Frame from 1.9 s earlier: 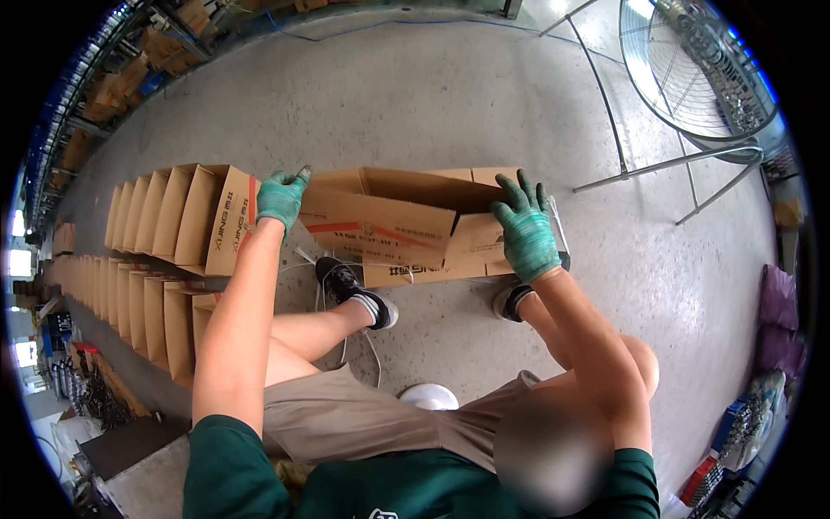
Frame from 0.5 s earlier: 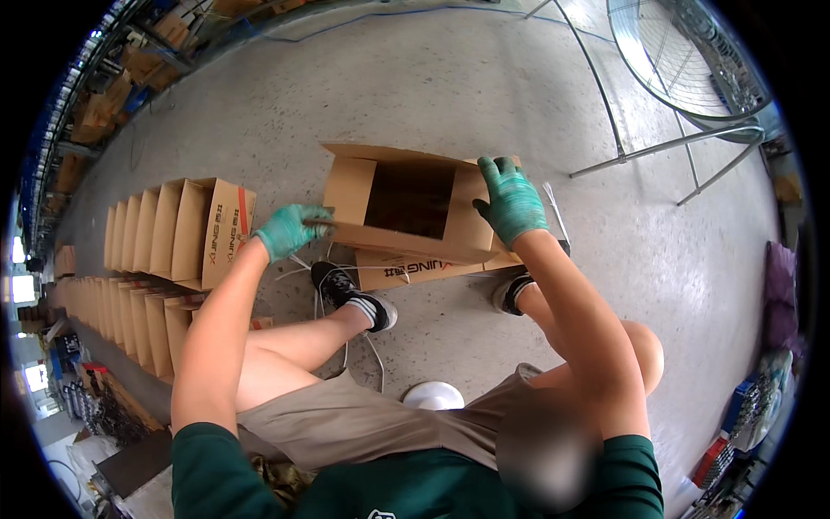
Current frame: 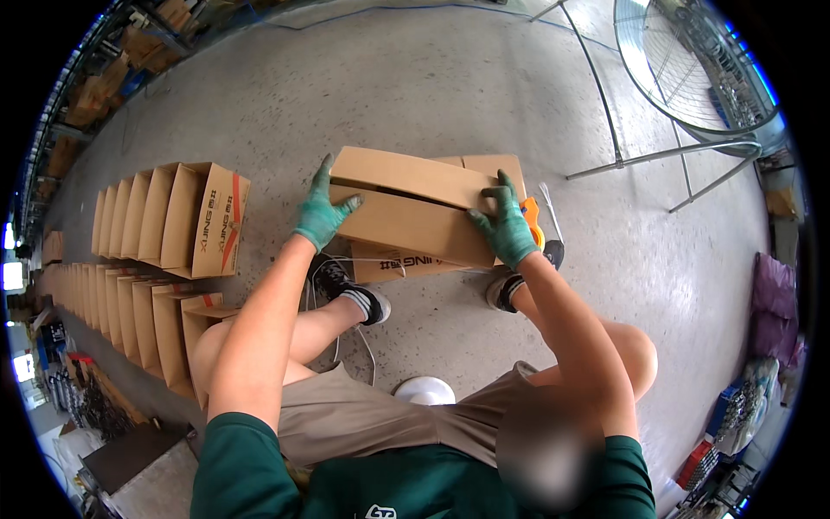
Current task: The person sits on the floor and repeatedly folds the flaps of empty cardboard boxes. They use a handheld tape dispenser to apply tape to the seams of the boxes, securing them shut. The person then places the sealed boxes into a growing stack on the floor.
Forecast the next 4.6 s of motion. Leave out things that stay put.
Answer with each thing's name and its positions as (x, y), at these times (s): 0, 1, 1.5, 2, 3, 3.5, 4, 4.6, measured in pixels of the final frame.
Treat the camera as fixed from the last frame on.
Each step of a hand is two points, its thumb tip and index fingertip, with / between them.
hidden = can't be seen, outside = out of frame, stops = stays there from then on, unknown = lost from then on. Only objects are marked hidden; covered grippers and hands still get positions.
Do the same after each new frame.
blue and orange tape dispenser: (532, 223) (532, 223) (528, 230) (471, 181) (463, 201) (446, 200) (452, 199) (547, 221)
left hand: (358, 194)/(332, 158) (342, 195)/(327, 170) (341, 199)/(338, 175) (346, 196)/(342, 171) (407, 191)/(413, 202) (318, 198)/(319, 198) (391, 233)/(384, 173) (383, 233)/(390, 195)
right hand: (472, 214)/(484, 194) (474, 208)/(484, 178) (505, 246)/(504, 237) (497, 163)/(490, 160) (485, 202)/(497, 204) (462, 200)/(470, 195) (468, 201)/(484, 201) (561, 236)/(570, 225)

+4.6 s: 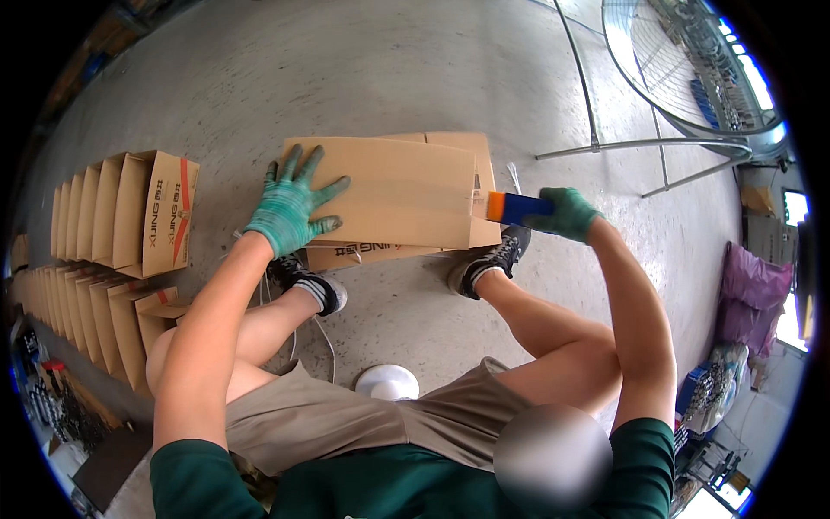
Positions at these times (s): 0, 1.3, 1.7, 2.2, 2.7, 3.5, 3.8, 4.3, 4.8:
brown cardboard box with red print: (383, 192) (382, 190) (350, 164) (220, 189) (176, 222) (147, 205) (155, 206) stops
brown cardboard box with red print: (402, 252) (402, 252) (402, 252) (402, 252) (402, 252) (402, 252) (402, 252) (388, 195) (374, 146)
blue and orange tape dispenser: (516, 208) hidden (464, 230) (464, 230) (445, 202) (456, 202) (469, 201) (473, 204) (498, 209)
left hand: (334, 221)/(342, 179) (335, 190)/(326, 148) (211, 139)/(254, 149) (177, 263)/(175, 249) (219, 263)/(210, 242) (172, 231)/(166, 221) (223, 188)/(226, 172) (304, 211)/(294, 204) (248, 175)/(244, 157)
right hand: (530, 223)/(540, 211) (467, 165)/(487, 141) (508, 144)/(478, 134) (330, 172)/(323, 126) (424, 211)/(416, 200) (468, 230)/(461, 219) (468, 233)/(473, 197) (465, 236)/(458, 225) (472, 216)/(477, 209)

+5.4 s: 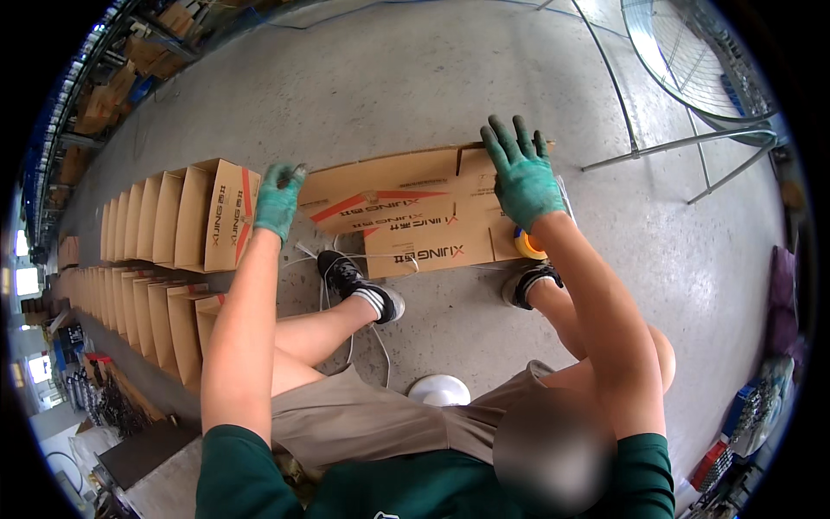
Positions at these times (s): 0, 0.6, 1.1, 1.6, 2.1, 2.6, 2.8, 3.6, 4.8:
brown cardboard box with red print: (415, 189) (408, 183) (425, 189) (429, 189) (421, 206) (424, 207) (424, 210) (425, 203) (412, 208)
blue and orange tape dispenser: (528, 241) (528, 241) (528, 241) (528, 241) (528, 241) (528, 241) (534, 208) (339, 193) (407, 193)
left hand: (300, 171)/(289, 167) (310, 175)/(308, 178) (360, 229)/(362, 192) (374, 206)/(345, 166) (356, 190)/(328, 158) (351, 191)/(332, 162) (350, 192)/(339, 164) (356, 189)/(347, 161) (317, 185)/(322, 190)
right hand: (506, 175)/(486, 129) (501, 197)/(487, 194) (483, 211)/(480, 189) (509, 176)/(512, 161) (489, 206)/(489, 187) (522, 207)/(527, 189) (513, 237)/(520, 225) (475, 176)/(475, 173) (474, 201)/(482, 195)

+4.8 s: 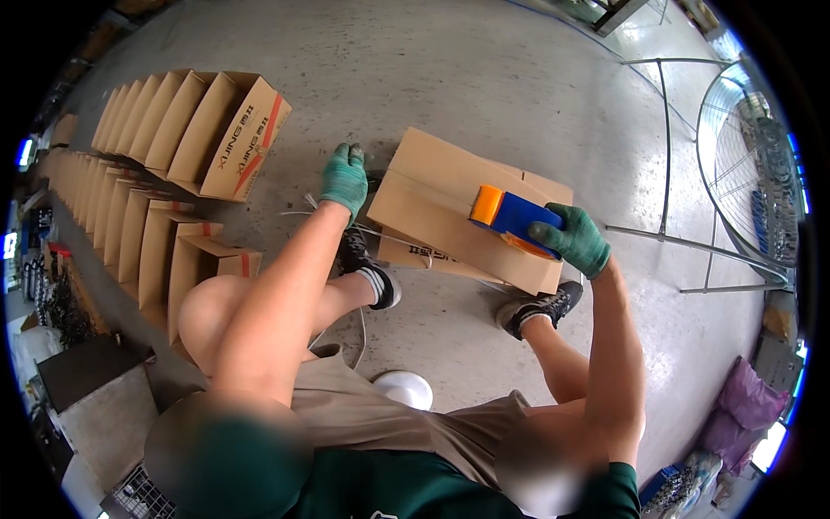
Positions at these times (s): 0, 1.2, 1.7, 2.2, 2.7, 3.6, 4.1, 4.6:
brown cardboard box with red print: (233, 136) (233, 136) (233, 136) (233, 136) (233, 136) (233, 136) (233, 136) (200, 118)
brown cardboard box with red print: (460, 210) (478, 214) (471, 213) (471, 210) (471, 209) (293, 143) (253, 154) (237, 135)
blue and orange tape dispenser: (517, 221) (589, 276) (555, 256) hidden hidden (527, 276) (531, 245) (533, 248)
left hand: (359, 144)/(359, 150) (422, 223)/(442, 187) (415, 218)/(436, 192) (423, 222)/(444, 193) (433, 188)/(428, 141) (235, 198)/(232, 191) (275, 214)/(270, 197) (243, 176)/(236, 161)
right hand: (529, 231)/(531, 225) (590, 285)/(598, 275) (533, 262)/(532, 248) (545, 203)/(559, 184) (546, 210)/(568, 193) (490, 183)/(484, 133) (516, 266)/(508, 248) (519, 282)/(512, 260)

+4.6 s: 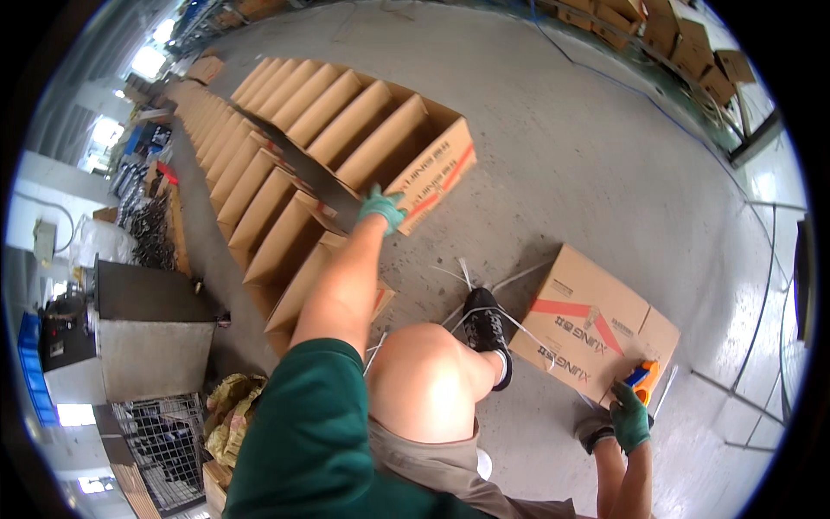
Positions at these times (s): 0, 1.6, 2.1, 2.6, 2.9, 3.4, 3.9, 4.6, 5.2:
brown cardboard box with red print: (594, 324) (596, 293) (608, 316) (620, 308) (630, 321) (632, 320) (604, 317) (603, 329) (605, 332)
blue and orange tape dispenser: (639, 383) (643, 390) (654, 425) (654, 425) (654, 425) (654, 425) (654, 425) (654, 425) (645, 403)
left hand: (407, 213)/(403, 194) (516, 229)/(522, 209) (556, 223)/(545, 212) (552, 228)/(536, 226) (590, 279)/(583, 270) (601, 310)/(592, 272) (576, 299)/(566, 242) (568, 275)/(568, 239) (564, 277)/(578, 248)
right hand: (615, 407)/(617, 386) (635, 383)/(637, 383) (667, 371)/(685, 335) (668, 390)/(665, 388) (655, 367)/(666, 349) (671, 373)/(675, 354) (640, 369)/(669, 354) (643, 372)/(656, 351) (652, 382)/(660, 367)

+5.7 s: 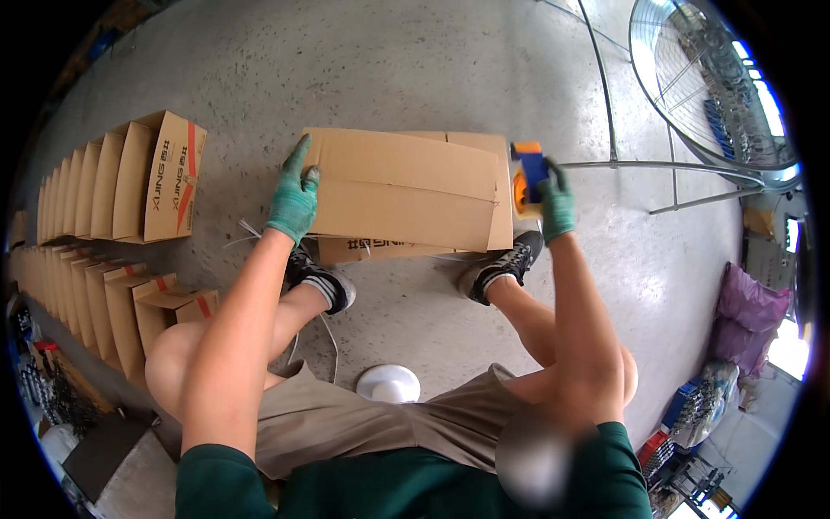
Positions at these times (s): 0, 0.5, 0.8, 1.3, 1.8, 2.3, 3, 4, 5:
brown cardboard box with red print: (399, 188) (399, 185) (395, 190) (395, 190) (399, 186) (399, 188) (407, 189) (402, 185) (265, 164)
blue and orange tape dispenser: (528, 179) (451, 184) (463, 192) (453, 188) (431, 186) (470, 193) (516, 217) (500, 219) (500, 219)
left hand: (316, 170)/(309, 138) (324, 168)/(318, 135) (365, 158)/(357, 152) (373, 163)/(374, 169) (300, 168)/(305, 170) (364, 218)/(366, 150) (355, 210)/(367, 174) (355, 199)/(366, 162) (188, 213)/(192, 203)
right hand: (541, 182)/(542, 159) (470, 170)/(468, 168) (485, 184)/(501, 193) (474, 189)/(483, 192) (450, 189)/(464, 188) (482, 197)/(499, 195) (512, 231)/(508, 208) (433, 161)/(448, 131) (404, 163)/(397, 126)

